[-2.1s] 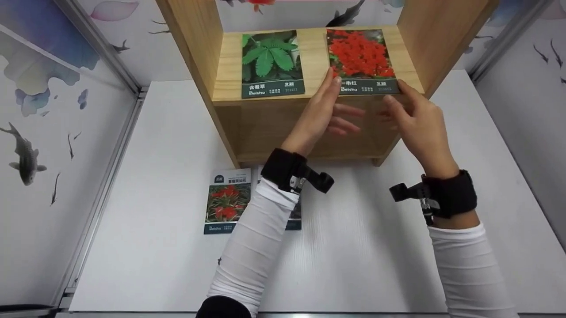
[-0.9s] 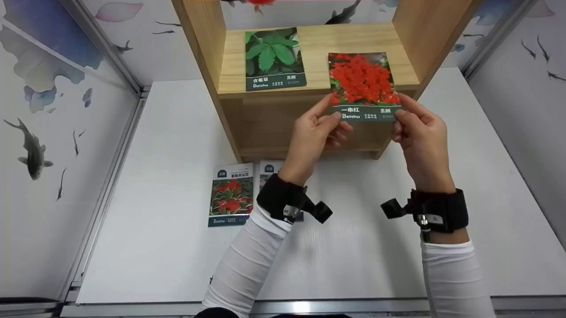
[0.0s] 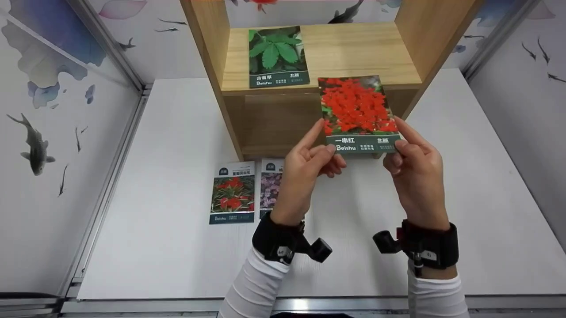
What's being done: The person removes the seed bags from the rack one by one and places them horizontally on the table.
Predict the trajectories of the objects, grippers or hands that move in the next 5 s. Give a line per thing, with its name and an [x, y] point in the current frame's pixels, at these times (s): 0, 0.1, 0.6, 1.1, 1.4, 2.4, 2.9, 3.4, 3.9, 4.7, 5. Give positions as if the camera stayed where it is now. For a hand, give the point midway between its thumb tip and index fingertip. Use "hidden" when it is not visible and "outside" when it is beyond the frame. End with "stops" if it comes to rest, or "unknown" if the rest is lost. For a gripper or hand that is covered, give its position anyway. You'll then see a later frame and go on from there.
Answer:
red salvia flower seed packet: [356, 113] [358, 117] [362, 137] [352, 149] [340, 156] [334, 180] [329, 186] stops
left hand: [332, 133] [333, 138] [332, 162] [327, 175] [319, 179] [318, 197] [316, 198] stops
right hand: [399, 131] [400, 135] [402, 157] [392, 169] [376, 175] [360, 196] [355, 202] [354, 205] [351, 205] [349, 212] [352, 205]

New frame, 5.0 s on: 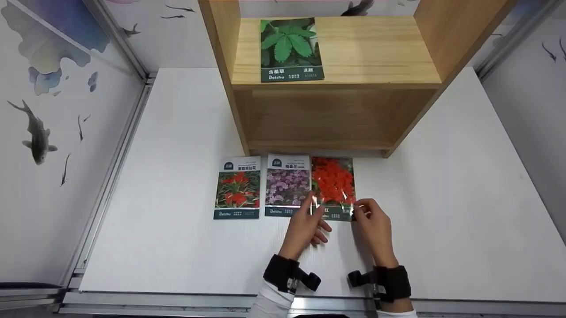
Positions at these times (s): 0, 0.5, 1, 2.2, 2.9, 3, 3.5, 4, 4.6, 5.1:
green mimosa leaf seed packet: [291, 49] [291, 49] [291, 49] [291, 49] [290, 50] [291, 50] [295, 50] [303, 56] [314, 70] [320, 77]
left hand: [321, 198] [306, 185] [274, 152] [263, 86] [270, 65] [271, 63] [277, 64] [283, 72] [292, 88] [298, 97]
right hand: [359, 205] [369, 174] [373, 128] [353, 81] [336, 66] [333, 66] [323, 67] [337, 71] [351, 85] [360, 94]

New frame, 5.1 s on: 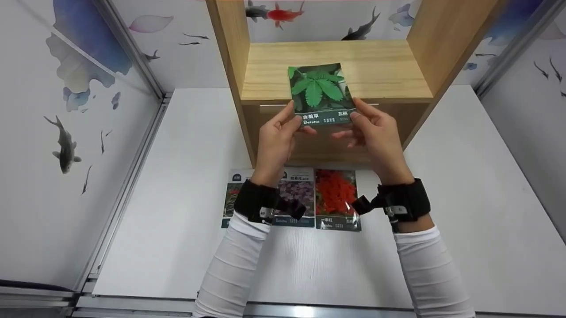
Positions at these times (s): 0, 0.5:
green mimosa leaf seed packet: [320, 94] [323, 106]
left hand: [300, 110] [303, 125]
right hand: [356, 107] [363, 121]

